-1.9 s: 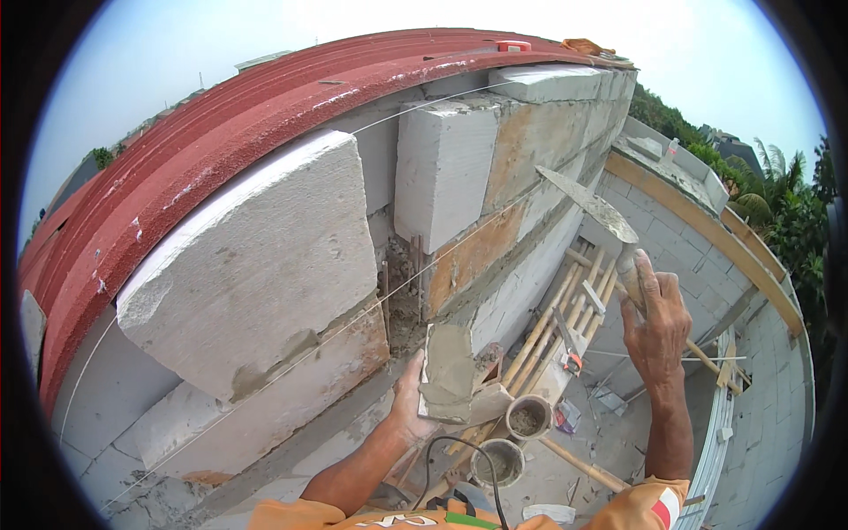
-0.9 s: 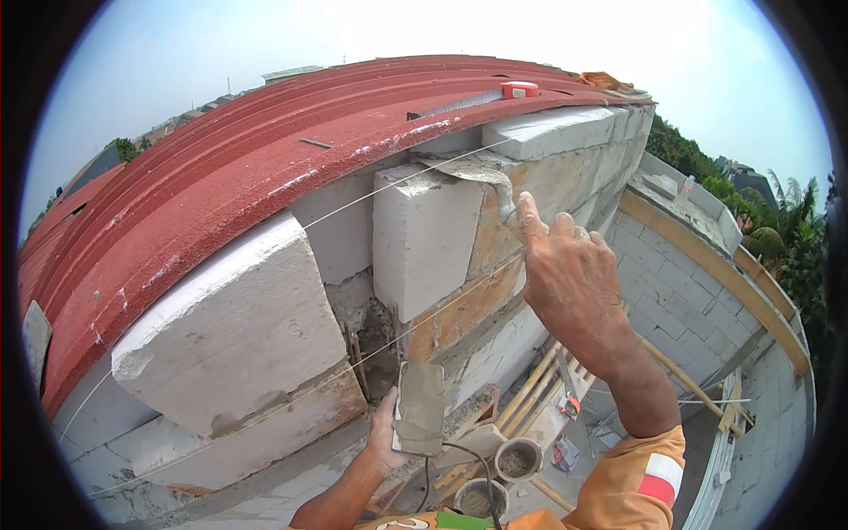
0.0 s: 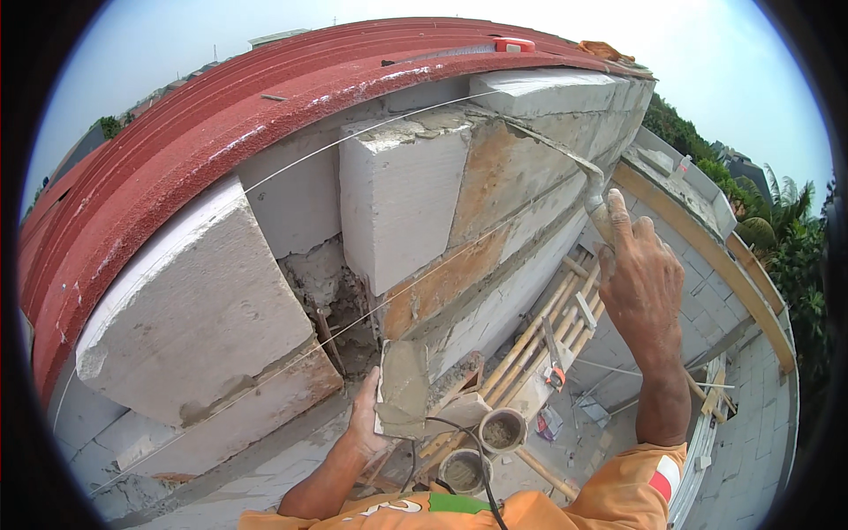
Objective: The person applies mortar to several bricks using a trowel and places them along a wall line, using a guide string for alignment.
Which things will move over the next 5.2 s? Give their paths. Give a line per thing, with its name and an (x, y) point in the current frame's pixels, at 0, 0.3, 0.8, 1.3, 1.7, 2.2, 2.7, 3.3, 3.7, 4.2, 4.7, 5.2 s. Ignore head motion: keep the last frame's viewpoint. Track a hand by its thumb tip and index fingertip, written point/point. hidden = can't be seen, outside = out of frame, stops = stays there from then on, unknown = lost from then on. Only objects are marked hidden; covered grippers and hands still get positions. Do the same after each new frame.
steel trowel with wooden handle: (580, 163) (570, 144) (527, 146) (582, 177) (566, 174) (558, 175) (570, 287) (574, 294) (604, 309) (594, 328) (594, 302) (623, 253)
thin white brick piece with mortar: (403, 388) (403, 394) (410, 402) (399, 406) (398, 410) (404, 405) (420, 333) (455, 293) (469, 290) (473, 300) (489, 301) (525, 250)
left hand: (376, 370)/(404, 366) (375, 378)/(404, 374) (383, 385)/(411, 383) (371, 389)/(401, 387) (368, 393)/(398, 389) (373, 389)/(406, 384) (375, 314)/(422, 305) (465, 285)/(426, 252) (497, 297)/(428, 255) (497, 309)/(443, 277) (507, 328)/(480, 288) (458, 346)/(433, 304)
right hand: (612, 255)/(619, 196) (600, 230)/(607, 172) (558, 228)/(556, 179) (592, 261)/(607, 217) (610, 194)/(595, 209) (616, 189)/(596, 191) (569, 343)/(564, 318) (505, 369)/(532, 330) (508, 359)/(557, 327) (527, 353)/(537, 341) (563, 324)/(544, 295) (616, 243)/(584, 230)

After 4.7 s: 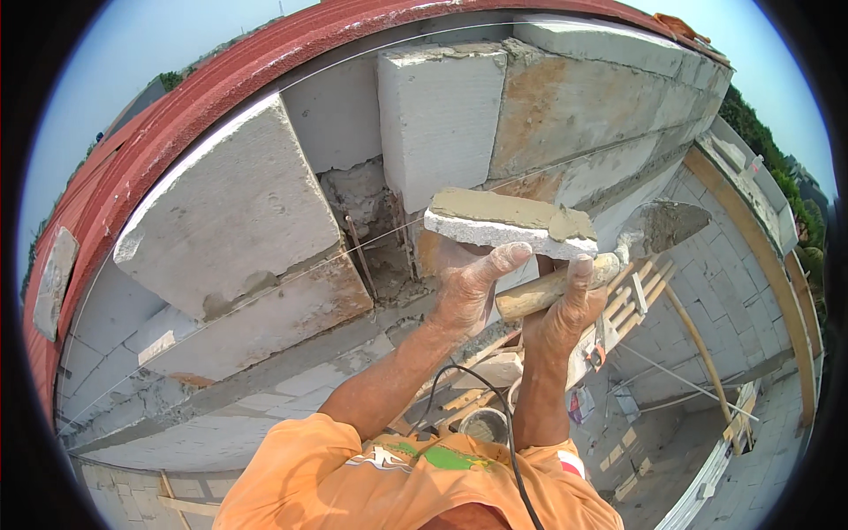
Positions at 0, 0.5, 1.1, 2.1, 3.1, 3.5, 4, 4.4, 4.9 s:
steel trowel with wooden handle: (625, 248) (660, 196) (597, 169) (577, 83) (605, 51) (604, 57) (595, 59) (601, 66) (585, 71)
thin white brick piece with mortar: (511, 225) (554, 177) (513, 153) (413, 112) (484, 42) (487, 41) (482, 33) (458, 37) (461, 37)
left hand: (525, 255)/(507, 214) (468, 262)/(438, 204) (483, 185)/(504, 151) (392, 185)/(367, 114) (466, 65)/(440, 34) (451, 72)/(443, 41) (439, 55)/(438, 33) (378, 103)/(348, 72) (403, 52)/(358, 41)
right hand: (586, 262)/(575, 234) (649, 178)/(621, 168) (582, 132)/(562, 142) (580, 143)/(608, 139) (595, 113)/(626, 116) (593, 119)/(622, 120) (588, 123)/(615, 120) (589, 127)/(617, 123) (579, 131)/(606, 126)

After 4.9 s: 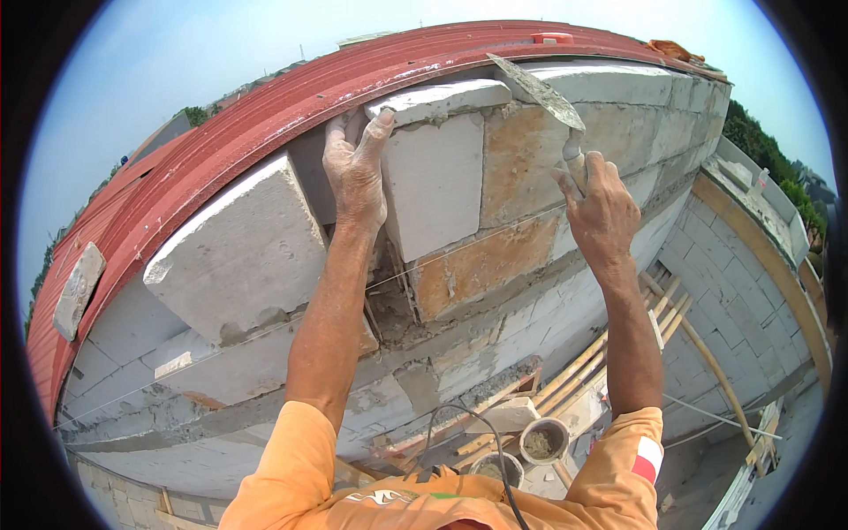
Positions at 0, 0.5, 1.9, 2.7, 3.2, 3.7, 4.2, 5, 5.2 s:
steel trowel with wooden handle: (563, 117) (556, 133) (532, 155) (533, 152) (500, 153) (480, 148) (545, 162) (577, 125) outside
left hand: (390, 119)/(358, 105) (388, 119)/(359, 100) (403, 126)/(380, 108) (411, 123)/(388, 109) (412, 122)/(391, 108) (411, 122)/(391, 106) (408, 117)/(389, 94) stops
right hand: (561, 176)/(588, 168) (547, 194)/(573, 185) (489, 198)/(510, 196) (488, 201)/(513, 196) (445, 208)/(471, 204) (443, 207)/(465, 202) (499, 195)/(514, 204) (519, 169)/(531, 173) (543, 7)/(541, 22)

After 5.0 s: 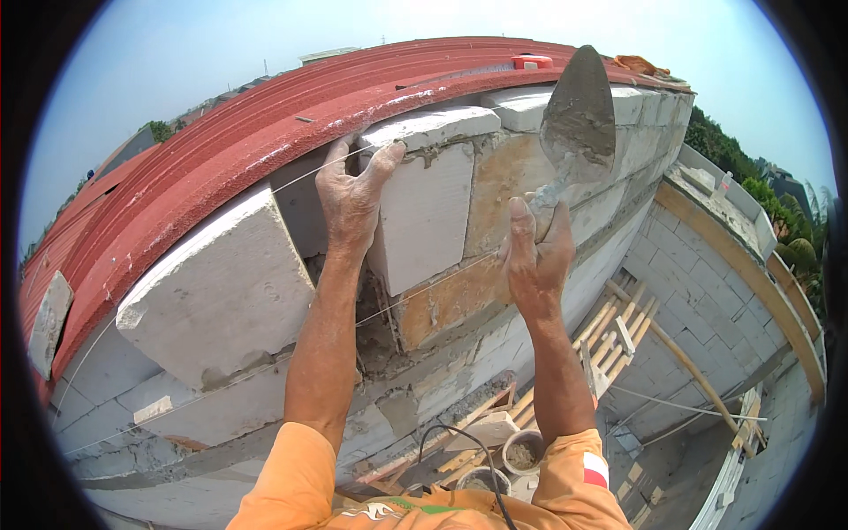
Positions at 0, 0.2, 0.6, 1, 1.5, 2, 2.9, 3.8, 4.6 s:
steel trowel with wooden handle: (570, 156) (610, 39) (454, 28) (444, 29) (474, 15) (483, 225) (404, 281) (440, 267) (522, 424)
left hand: (400, 149)/(372, 128) (406, 150)/(378, 125) (409, 151)/(384, 128) (409, 150)/(385, 128) (410, 146)/(384, 122) (384, 145)/(366, 126) (331, 147)/(345, 126) (353, 198)/(327, 155) (386, 387)/(377, 325)
right hand: (514, 202)/(521, 203) (558, 42)/(548, 55) outside/(436, 3) outside/(425, 9) outside (500, 236)/(463, 262) (415, 311)/(399, 332) (440, 306)/(430, 321) (505, 450)/(516, 449)

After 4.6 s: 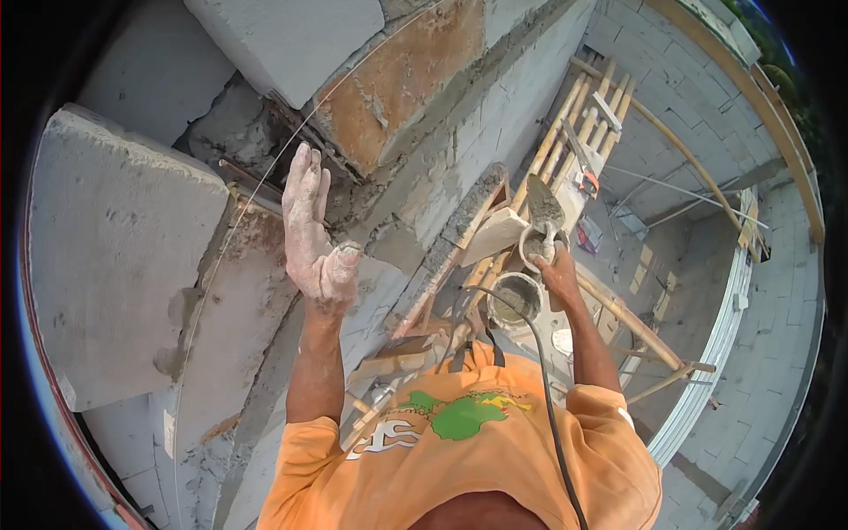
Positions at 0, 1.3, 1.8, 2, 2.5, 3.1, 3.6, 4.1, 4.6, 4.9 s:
steel trowel with wooden handle: (547, 225) (555, 350) (565, 356) (586, 322) (527, 317) (518, 316) (500, 321) (499, 306) (513, 321) (544, 316)
pinkish mortar bucket: (538, 248) (538, 248) (549, 246) (552, 229) (514, 236) (517, 254) (514, 262) (509, 262) (513, 254) (527, 241)
left hand: (360, 242)/(316, 157) (511, 252)/(497, 248) (529, 252)/(530, 247) (525, 243)/(524, 235) (496, 257)/(494, 250) (500, 271)/(500, 270) (495, 276)/(496, 275) (494, 272)/(494, 273) (494, 268)/(490, 262) (502, 257)/(499, 247)
right hand: (536, 261)/(547, 257) (541, 368)/(550, 368) (544, 370)/(554, 368) (565, 340)/(574, 339) (524, 331)/(531, 325) (516, 326)/(518, 327) (495, 324)/(492, 331) (495, 305)/(489, 310) (506, 332)/(503, 334) (532, 336)/(534, 335)

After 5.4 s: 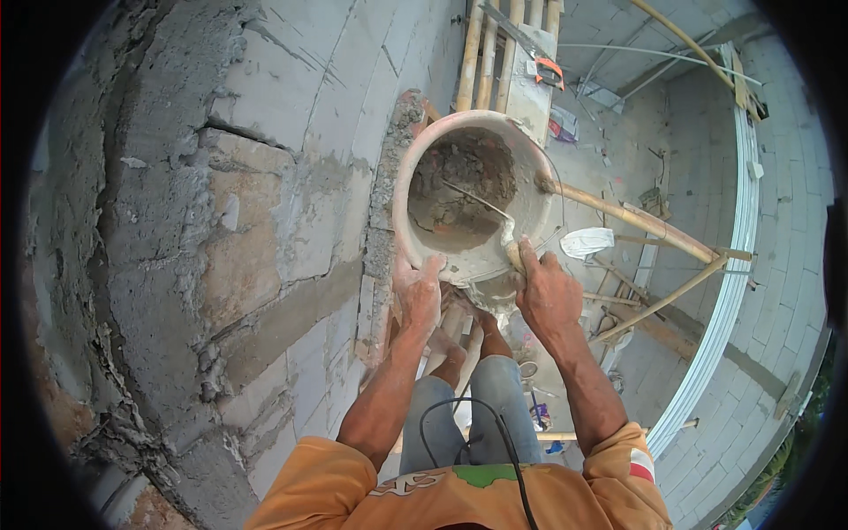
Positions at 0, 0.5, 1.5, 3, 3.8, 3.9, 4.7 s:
steel trowel with wooden handle: (501, 219) (436, 218) (330, 274) (307, 245) (213, 278) (157, 240) (318, 292)
pinkish mortar bucket: (474, 196) (442, 196) (279, 246) (216, 254) (244, 312) (250, 305) (217, 325)
left hand: (438, 257)/(423, 230) (394, 289)/(385, 266) (268, 384)/(262, 363) (246, 403)/(221, 368) (248, 412)/(224, 373) (252, 410)/(228, 371) (249, 440)/(192, 378)
right hand: (524, 280)/(525, 237) (505, 272)/(486, 227) (510, 336)/(417, 259) (479, 306)/(454, 233) (536, 334)/(246, 220) (528, 326)/(168, 172) (484, 389)/(481, 289)

